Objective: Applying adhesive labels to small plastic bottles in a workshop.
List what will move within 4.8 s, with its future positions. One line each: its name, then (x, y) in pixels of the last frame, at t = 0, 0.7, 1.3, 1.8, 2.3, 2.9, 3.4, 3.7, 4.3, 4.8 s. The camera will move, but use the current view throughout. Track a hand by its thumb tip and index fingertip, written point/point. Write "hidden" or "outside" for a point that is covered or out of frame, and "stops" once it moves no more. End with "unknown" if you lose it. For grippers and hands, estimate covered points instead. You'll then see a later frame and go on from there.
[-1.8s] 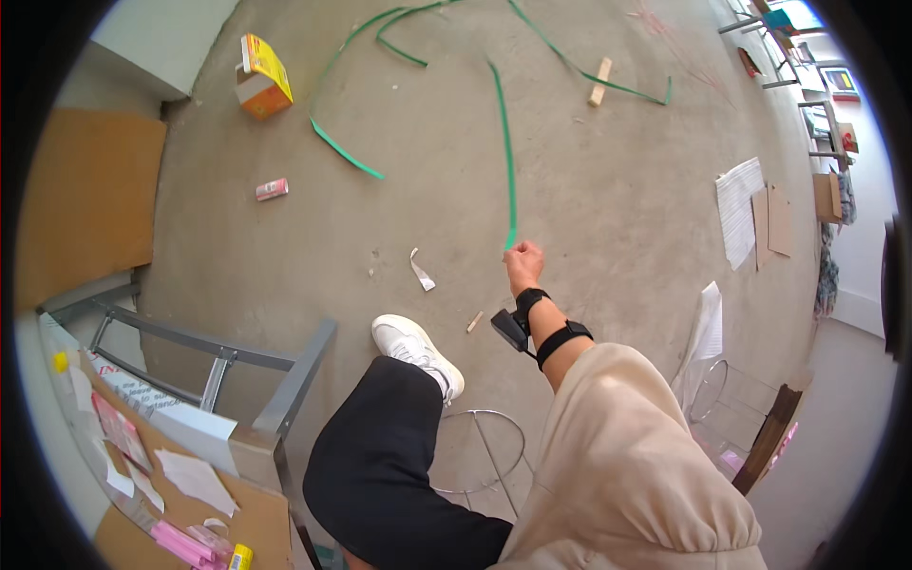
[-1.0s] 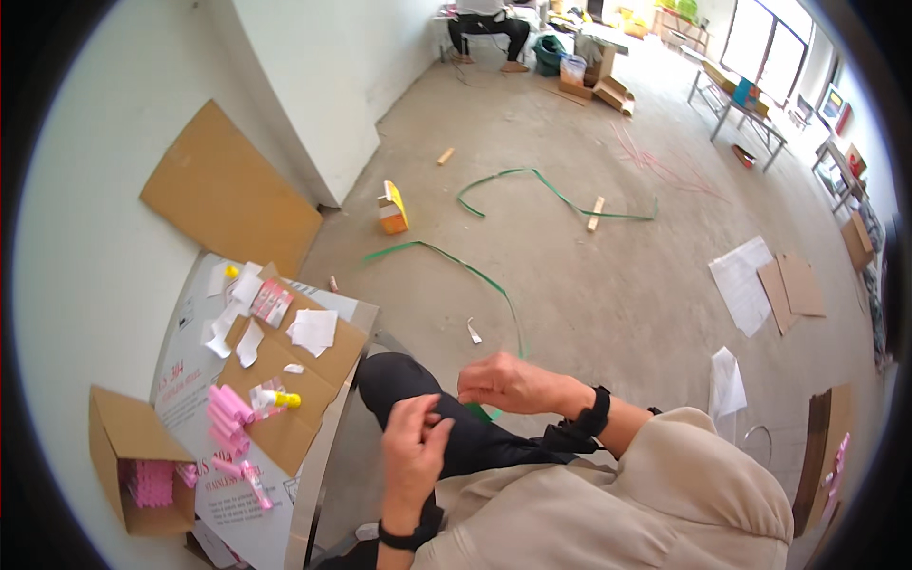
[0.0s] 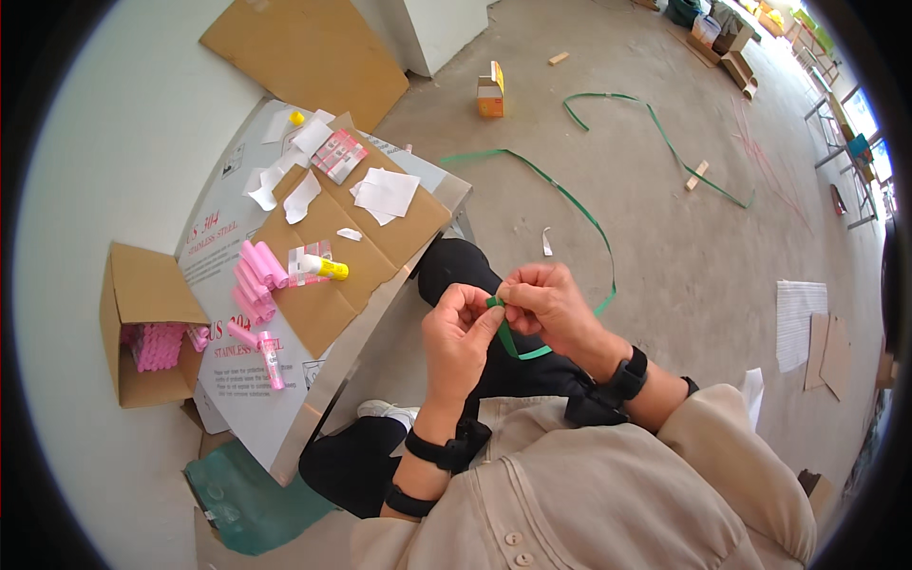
green plastic packing strap: (584, 212) (584, 204) (606, 215) (657, 294) (680, 305) (625, 293) (592, 283) (588, 276) (528, 278) (520, 301)
left hand: (501, 304)/(492, 304) (518, 301)/(512, 303) (491, 270)/(502, 284) (414, 250)/(422, 259) (535, 215)/(525, 207) (580, 233)/(584, 248) (506, 205)/(522, 214) (485, 206)/(505, 221) (606, 291)/(609, 289) (605, 294)/(604, 291)
right hand: (505, 287)/(505, 297) (527, 295)/(533, 298) (554, 254)/(556, 259) (813, 295)/(809, 292) (759, 212)/(758, 212) (637, 220)/(626, 223) (616, 317)/(603, 320) (611, 299)/(605, 309) (618, 307)/(624, 304) (617, 290)/(617, 301)

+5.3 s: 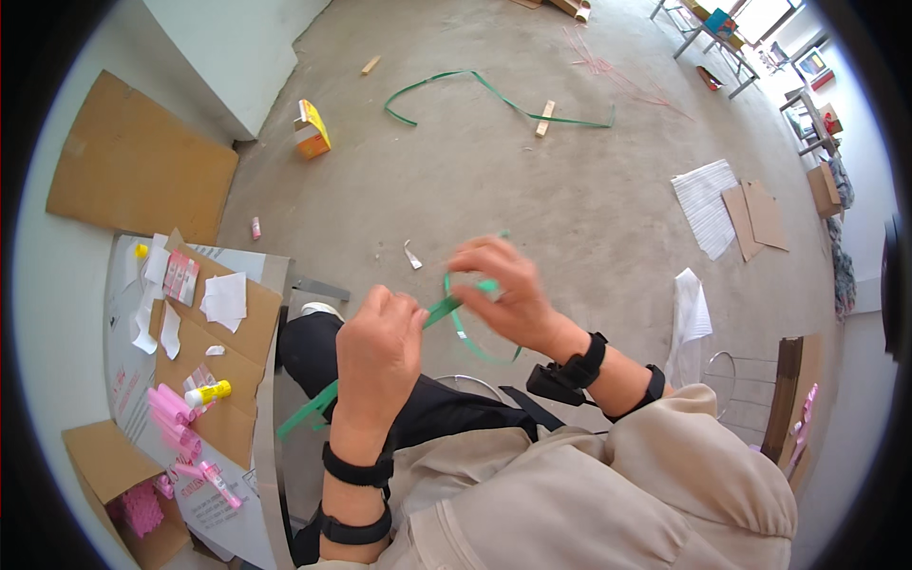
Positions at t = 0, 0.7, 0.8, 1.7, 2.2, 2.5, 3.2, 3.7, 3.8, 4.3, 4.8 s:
green plastic packing strap: (440, 309) (454, 263) (444, 271) (400, 344) (230, 352) (226, 362) (231, 341) (239, 329) stops
left hand: (417, 313)/(412, 312) (382, 340)/(376, 337) (362, 354)/(353, 349) (326, 437)/(321, 438) (226, 437)/(216, 425) (222, 389)/(204, 383) (224, 402)/(202, 398) stops
right hand: (456, 289)/(460, 288) (447, 270)/(436, 267) (475, 244)/(466, 241) (327, 431)/(330, 423) (240, 422)/(226, 422) (207, 387)/(201, 384) (214, 390)/(211, 389) (218, 396)/(219, 394) (216, 393)/(218, 391) (216, 401)/(219, 398) (214, 401)/(219, 399)

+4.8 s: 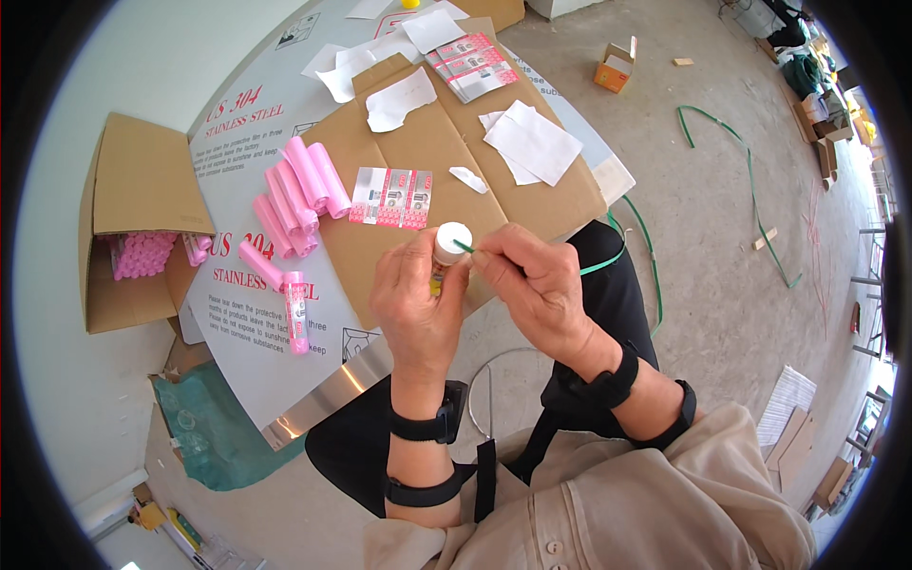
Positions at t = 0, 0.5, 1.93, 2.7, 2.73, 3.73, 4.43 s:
green plastic packing strap: (647, 239) (633, 241) (657, 346) (684, 479) (684, 487) (701, 487) (682, 499)
yellow glue stick: (450, 247) (440, 231) (449, 234) stops
pink bottle with label: (296, 312) (296, 312) (389, 400) (448, 487) (446, 487) (459, 484) (463, 485)
left hand: (464, 258)/(441, 231) (465, 233)/(435, 215) (367, 425)/(391, 393) (464, 510)/(426, 494) (464, 509)/(422, 495) (466, 517)/(441, 488) (472, 512)/(448, 485)
right hand: (483, 256)/(490, 260) (511, 239)/(510, 240) (485, 388)/(479, 393) (533, 489)/(530, 491) (538, 495)/(535, 498) (546, 511)/(526, 516) (544, 512)/(531, 514)

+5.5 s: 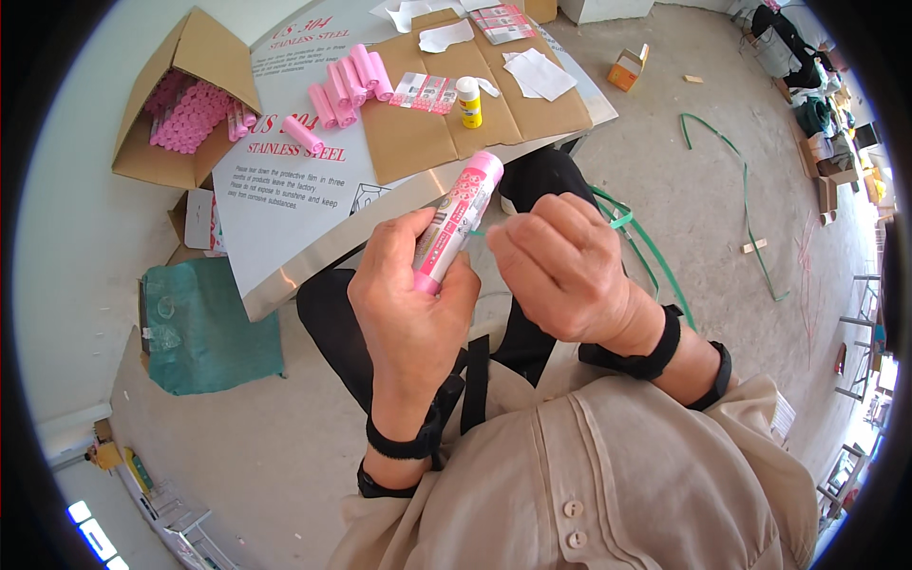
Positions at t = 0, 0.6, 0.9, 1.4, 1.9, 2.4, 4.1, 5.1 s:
green plastic packing strap: (638, 231) (661, 206) (643, 201) (628, 230) (639, 218) (640, 222) (649, 213) (636, 235)
right hand: (522, 274)/(518, 249) (544, 245)/(535, 220) (524, 273)/(516, 249) (509, 281)/(493, 252) (511, 279)/(504, 251) (520, 261)/(509, 236) (518, 217)/(523, 209) (493, 227)/(498, 232)

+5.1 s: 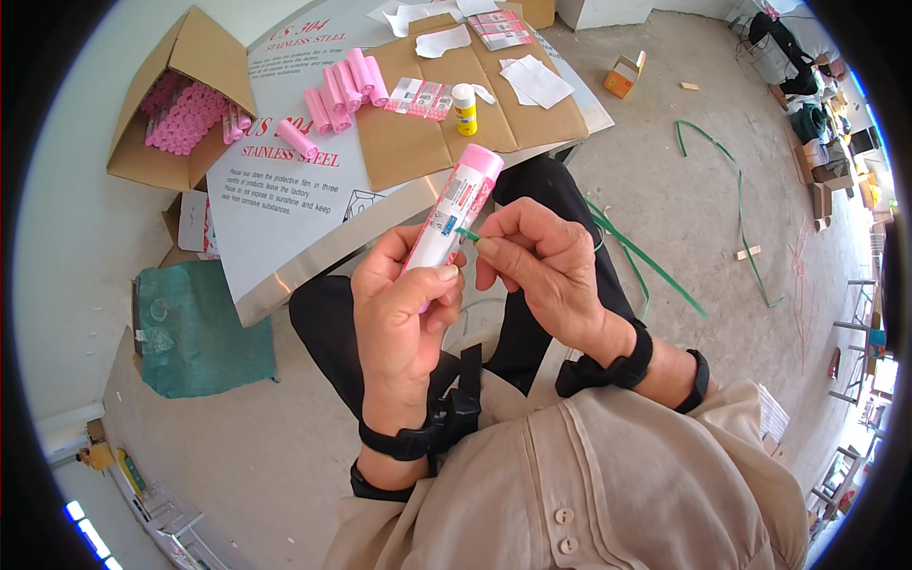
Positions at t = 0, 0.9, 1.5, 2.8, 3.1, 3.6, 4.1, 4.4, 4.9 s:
green plastic packing strap: (631, 248) (662, 163) (648, 243) (634, 249) (648, 239) (665, 179) (630, 264) (624, 253) (639, 258)
left hand: (448, 269)/(441, 234) (446, 275)/(433, 229) (440, 273)/(430, 228) (445, 272)/(435, 228) (449, 270)/(440, 226) (448, 260)/(447, 234) (440, 249)/(453, 239) (445, 252)/(458, 244) (435, 245)/(449, 243)
right hand: (487, 239)/(492, 244) (521, 237)/(510, 210) (522, 237)/(518, 216) (522, 272)/(512, 247) (546, 262)/(527, 234) (549, 236)/(538, 212) (508, 208)/(512, 215) (499, 201)/(508, 204) (497, 225)/(502, 230)

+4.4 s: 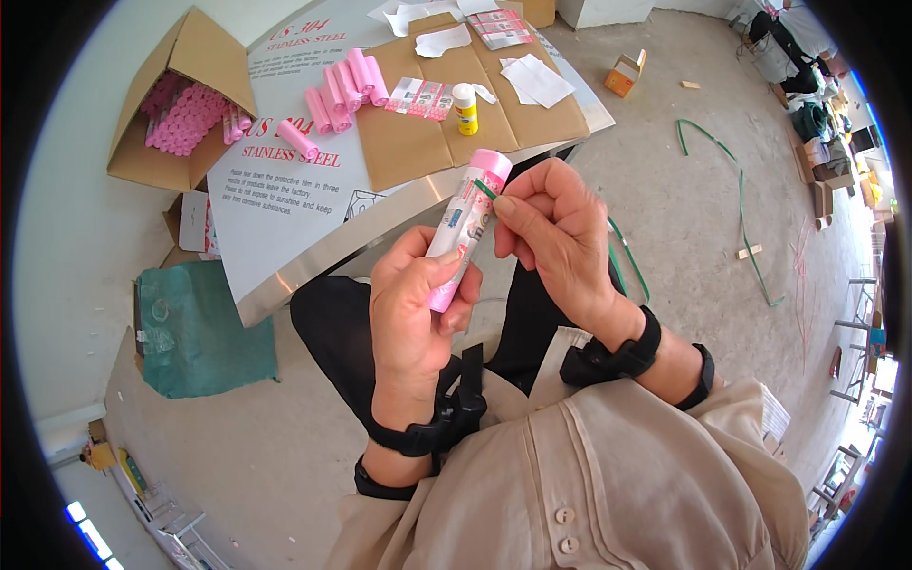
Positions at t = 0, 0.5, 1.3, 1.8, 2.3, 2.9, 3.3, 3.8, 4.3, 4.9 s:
green plastic packing strap: (627, 254) (642, 258) (664, 295) (684, 219) stops
pink bottle with label: (465, 228) (457, 222) (491, 201) (504, 190) (482, 193) (476, 194) (478, 196) (482, 200) (500, 208) (489, 216)
left hand: (447, 251)/(460, 243) (437, 244)/(451, 242) (470, 221)/(486, 212) (469, 198)/(504, 204) (419, 205)/(487, 221) (442, 212)/(475, 208) (449, 214)/(473, 206) (442, 216)/(484, 238) (465, 220)/(494, 241) (481, 210)/(501, 227)
right hand: (502, 200)/(510, 204) (500, 224)/(505, 230) (807, 271)/(804, 267) (677, 248)/(670, 261) (491, 200)/(451, 198) (479, 186)/(460, 214) (481, 174)/(462, 218) (470, 175)/(482, 131) (482, 136)/(498, 140) (506, 156)/(474, 144)

